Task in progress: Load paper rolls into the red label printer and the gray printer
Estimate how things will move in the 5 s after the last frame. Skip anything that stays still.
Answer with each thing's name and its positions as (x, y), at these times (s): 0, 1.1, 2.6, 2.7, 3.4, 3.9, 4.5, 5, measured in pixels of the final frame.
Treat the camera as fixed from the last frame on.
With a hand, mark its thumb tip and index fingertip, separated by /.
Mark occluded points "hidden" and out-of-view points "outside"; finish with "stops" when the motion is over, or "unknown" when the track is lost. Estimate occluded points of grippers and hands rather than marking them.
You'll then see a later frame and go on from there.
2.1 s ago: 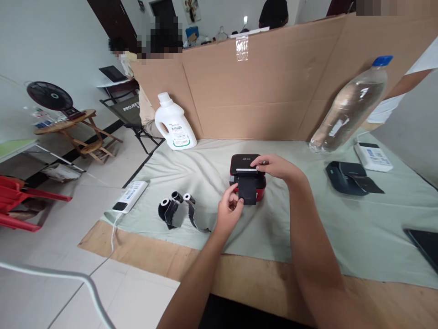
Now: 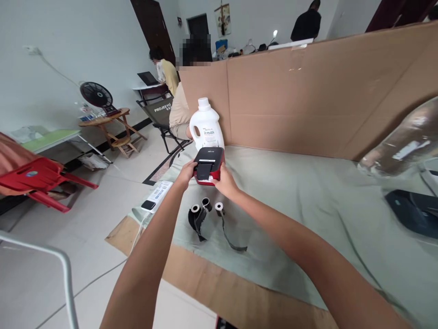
small dark gray printer: (415, 212) hidden (280, 196) stops
left hand: (199, 162)/(200, 158) (285, 269)/(295, 252) (271, 203)/(272, 189) (267, 203)/(271, 188) (264, 208)/(272, 192) (264, 208)/(273, 192) (265, 208)/(275, 192) (266, 204)/(272, 188)

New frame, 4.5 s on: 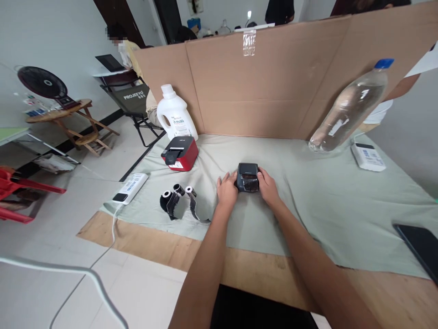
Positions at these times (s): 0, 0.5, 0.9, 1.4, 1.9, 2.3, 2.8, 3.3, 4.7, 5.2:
small dark gray printer: (248, 177) (248, 177) (247, 177) (248, 177) (249, 178) (249, 178) (248, 177) (249, 178) (248, 165) (247, 171)
white paper roll with black tail: hidden hidden hidden hidden hidden hidden hidden hidden (197, 161) (192, 174)
left hand: (232, 186)/(240, 172) (232, 183)/(237, 169) (232, 184)/(237, 170) (232, 184)/(237, 171) (235, 180)/(233, 165) (234, 183)/(236, 170) (233, 177)/(234, 168) (238, 176)/(237, 167) (240, 177)/(241, 172) unknown
right hand: (258, 172)/(256, 167) (258, 171)/(257, 167) (258, 172)/(256, 167) (258, 171)/(257, 167) (259, 171)/(259, 167) (257, 172)/(258, 167) (259, 172)/(257, 169) (263, 176)/(257, 173) (196, 165)/(193, 162) (183, 190)/(186, 187)

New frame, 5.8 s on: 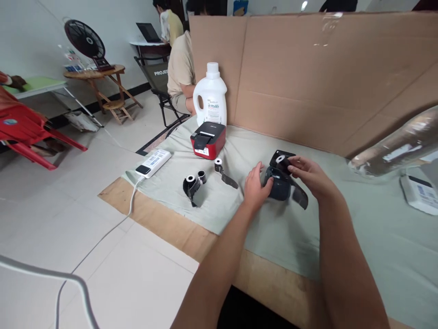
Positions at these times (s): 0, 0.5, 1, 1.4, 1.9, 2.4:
small dark gray printer: (278, 183) (284, 182) (285, 181) (285, 183) (284, 183) (359, 193)
black paper roll with white core: (283, 164) (279, 171) (281, 174) hidden hidden hidden
left hand: (271, 178)/(264, 161) (273, 185)/(278, 175) (271, 185)/(279, 180) (271, 185)/(277, 184) (269, 186)/(272, 183) (265, 190)/(263, 179)
right hand: (286, 166)/(286, 162) (282, 171)/(278, 167) (289, 162)/(292, 153) (284, 176)/(281, 172) (268, 176)/(279, 167) (336, 185)/(352, 176)

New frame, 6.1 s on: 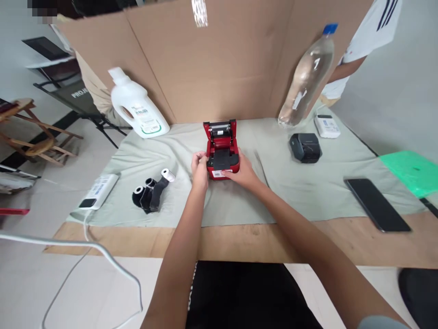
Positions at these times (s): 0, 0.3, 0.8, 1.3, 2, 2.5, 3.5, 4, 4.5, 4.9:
red label printer with black lid: (222, 159) (221, 156) (222, 155) (221, 156) (222, 156) (221, 156) (221, 148) (221, 153) stops
thick black paper roll: (139, 196) (139, 196) (139, 196) (139, 196) (139, 196) (139, 196) (139, 196) (136, 192) (180, 164) (201, 155)
black paper roll with white core: (222, 155) (221, 143) (220, 143) (214, 147) (222, 148) (223, 147) (164, 155) stops
left hand: (206, 153)/(203, 153) (203, 154)/(207, 155) (200, 153)/(207, 152) stops
right hand: (218, 171)/(228, 145) (229, 141)/(225, 141) (225, 143)/(224, 144) (220, 142)/(217, 137) (224, 149)/(224, 151) (225, 151)/(223, 150) (159, 155)/(156, 152) (135, 190)/(133, 190) (191, 157)/(179, 152) (212, 152)/(202, 149)

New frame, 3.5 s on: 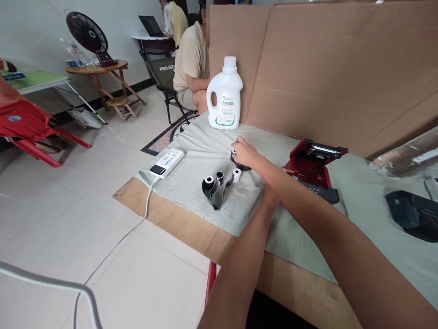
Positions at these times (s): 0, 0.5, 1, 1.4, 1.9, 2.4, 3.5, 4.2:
thick black paper roll: (209, 186) (208, 183) (284, 183) (301, 180) (311, 183) (308, 186) hidden hidden
right hand: (234, 155)/(230, 151) (209, 182)/(206, 181) (298, 181)/(290, 170) (318, 183)/(306, 175) (324, 176)/(313, 177) (310, 179)/(302, 174) (339, 182)/(335, 171) (332, 180)/(327, 168)

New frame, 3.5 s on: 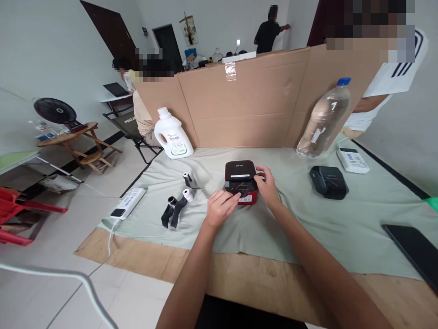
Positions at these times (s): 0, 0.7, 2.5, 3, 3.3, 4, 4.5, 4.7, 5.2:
red label printer with black lid: (241, 181) (240, 182) (177, 160) stops
small dark gray printer: (328, 182) (328, 182) (328, 182) (328, 182) (328, 182) (327, 179) (261, 175) (237, 187) (235, 192)
black paper roll with white core: (187, 179) (187, 179) (187, 179) (187, 179) (188, 177) (192, 208) stops
left hand: (236, 199)/(241, 195) (226, 179)/(225, 175) (164, 159)/(166, 161) (157, 164)/(156, 161) (191, 175)/(186, 176) (192, 209)/(198, 200) (232, 191)/(233, 183) (229, 186)/(232, 181) (222, 188)/(227, 183)

